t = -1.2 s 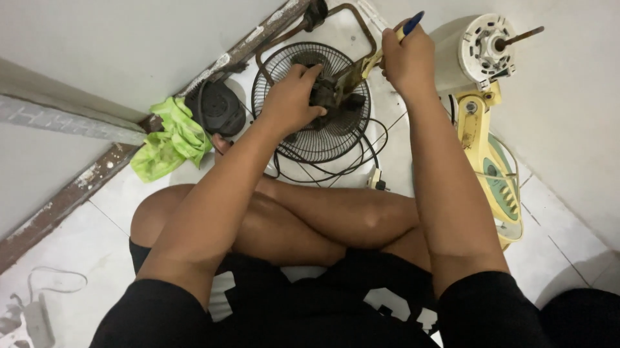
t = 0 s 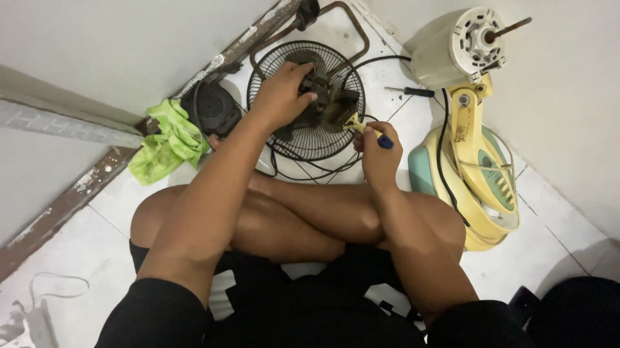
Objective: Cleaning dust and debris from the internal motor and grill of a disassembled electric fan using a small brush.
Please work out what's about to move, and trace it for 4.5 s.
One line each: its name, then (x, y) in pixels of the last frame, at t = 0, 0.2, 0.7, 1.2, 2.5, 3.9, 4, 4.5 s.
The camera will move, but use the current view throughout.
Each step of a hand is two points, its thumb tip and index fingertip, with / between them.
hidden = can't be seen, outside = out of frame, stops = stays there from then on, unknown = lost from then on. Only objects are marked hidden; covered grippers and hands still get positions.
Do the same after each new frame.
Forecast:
small yellow brush with blue handle tip: (362, 129) (353, 132) (349, 137) (334, 146) (313, 141) (298, 135) (300, 116) (298, 125)
left hand: (309, 96)/(308, 63) (309, 95)/(308, 63) (310, 94)/(307, 63) (311, 97)/(302, 55) (239, 41)/(270, 28) (249, 76)/(236, 66) stops
right hand: (371, 129)/(367, 125) (360, 135)/(358, 132) (345, 145)/(346, 142) (333, 153)/(336, 148) (317, 159)/(317, 150) (300, 132)/(303, 130) (303, 123)/(301, 116) (298, 131)/(299, 119)

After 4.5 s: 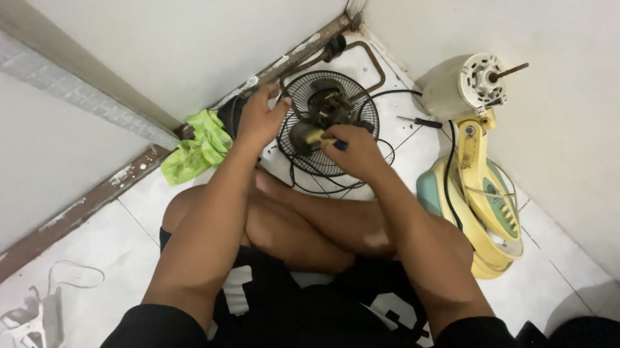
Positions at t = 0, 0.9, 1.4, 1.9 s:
small yellow brush with blue handle tip: (323, 139) (313, 145) (308, 139) (305, 145)
left hand: (286, 94)/(275, 85) (296, 101)/(283, 89) stops
right hand: (323, 144)/(324, 135) (307, 162)/(313, 155) (305, 152)/(311, 147) (296, 158)/(305, 153)

